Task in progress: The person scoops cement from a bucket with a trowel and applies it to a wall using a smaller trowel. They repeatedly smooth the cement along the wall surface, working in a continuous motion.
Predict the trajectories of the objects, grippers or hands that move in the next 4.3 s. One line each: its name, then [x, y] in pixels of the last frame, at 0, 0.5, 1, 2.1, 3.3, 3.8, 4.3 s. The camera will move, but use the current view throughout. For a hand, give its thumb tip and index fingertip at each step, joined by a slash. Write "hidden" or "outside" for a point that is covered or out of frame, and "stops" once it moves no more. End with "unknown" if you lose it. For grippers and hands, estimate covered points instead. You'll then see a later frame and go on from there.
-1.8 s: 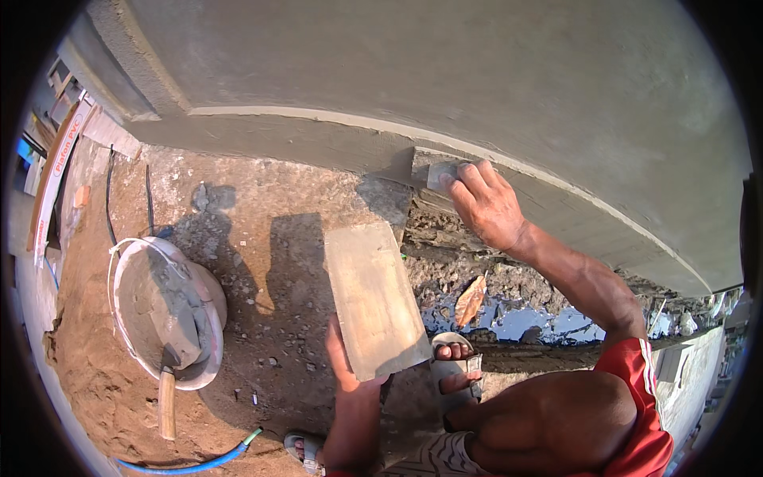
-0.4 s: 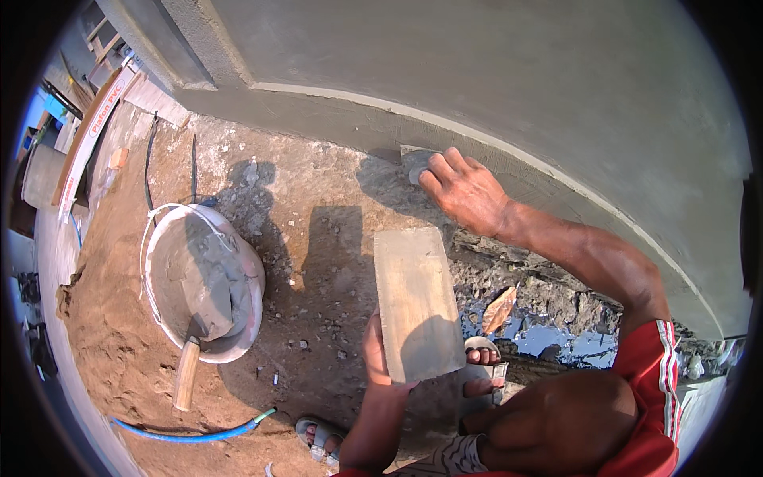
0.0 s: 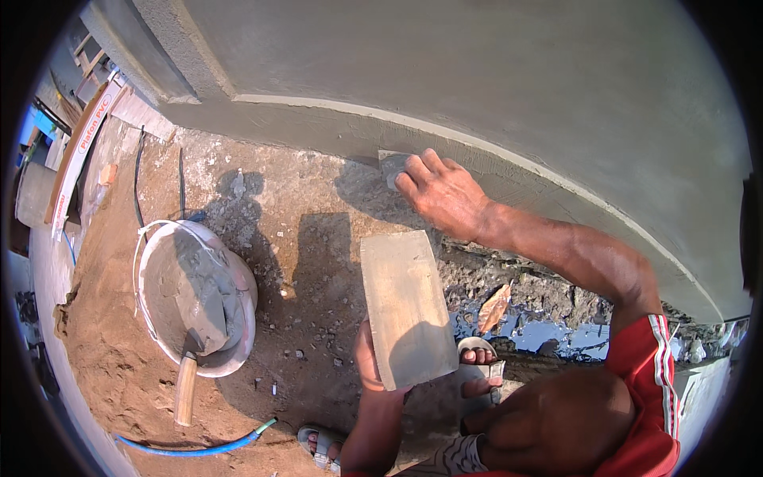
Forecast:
rectangular wooden mortar board: [408, 310] [419, 299] [434, 298] [446, 290] [453, 292] [441, 293] [453, 291]
small metal finishing trowel with block handle: [402, 172] [577, 190] [588, 209] [628, 205] [551, 175] [619, 228] [618, 258]
left hand: [357, 322]/[389, 295] [370, 326]/[397, 294] [372, 310]/[406, 284] [419, 300]/[436, 266] [413, 290]/[436, 269] [391, 310]/[416, 283] [448, 335]/[425, 285]
right hand: [426, 195]/[410, 179] [594, 201]/[586, 168] [610, 217]/[599, 193] [638, 213]/[634, 187] [574, 179]/[558, 154] [634, 233]/[626, 213] [627, 278]/[628, 250]

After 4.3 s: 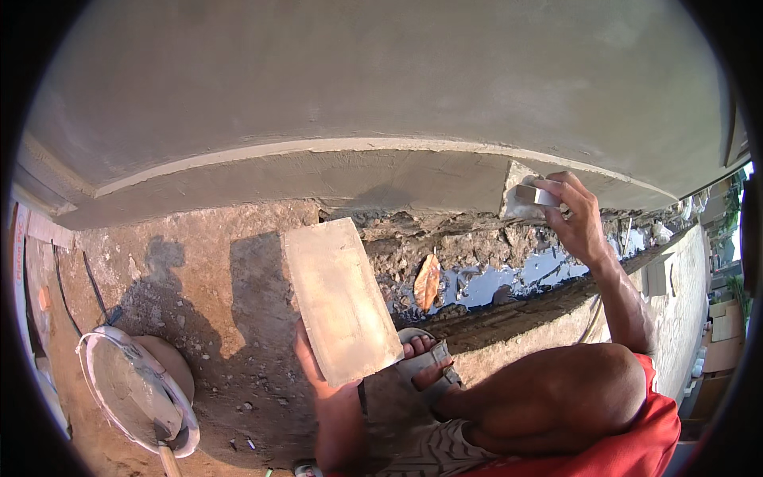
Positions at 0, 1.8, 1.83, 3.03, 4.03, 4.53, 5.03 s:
rectangular wooden mortar board: [341, 301] [351, 301] [353, 302] [332, 312] [345, 293] [362, 285] [353, 291]
small metal finishing trowel with block handle: [528, 194] [423, 235] [419, 236] [406, 286] [453, 305] [472, 151] [527, 169]
left hand: [353, 347]/[310, 304] [314, 322]/[339, 294] [317, 323]/[341, 294] [293, 341]/[314, 308] [312, 305]/[330, 282] [323, 297]/[348, 272] [317, 303]/[338, 279]
right hand: [547, 211]/[537, 181] [444, 246]/[414, 213] [440, 247]/[413, 213] [434, 274]/[413, 260] [473, 288]/[447, 278] [491, 153]/[474, 126] [548, 170]/[532, 149]

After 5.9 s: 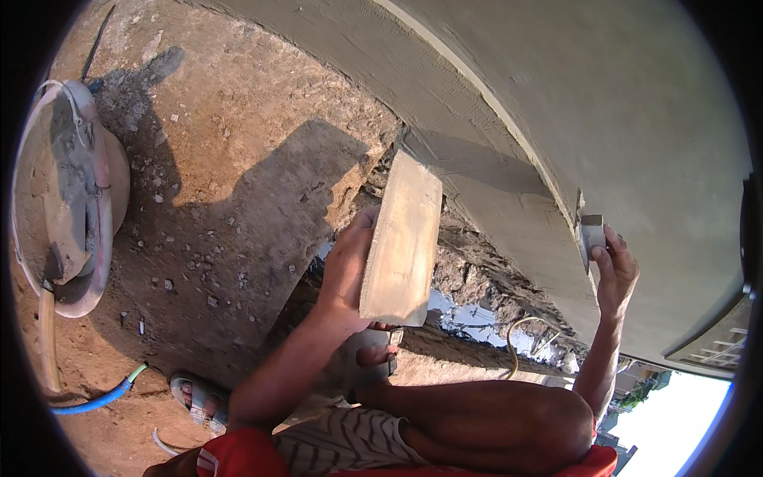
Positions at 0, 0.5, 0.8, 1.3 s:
rectangular wooden mortar board: [403, 241] [396, 243] [376, 236] [372, 236]
small metal finishing trowel with block handle: [589, 236] [559, 216] [554, 251] [500, 185]
left hand: [379, 224]/[400, 212] [369, 224]/[391, 213] [335, 220]/[371, 214] [329, 240]/[362, 220]
right hand: [595, 251]/[601, 230] [573, 231]/[573, 206] [558, 272]/[572, 245] [500, 215]/[509, 193]

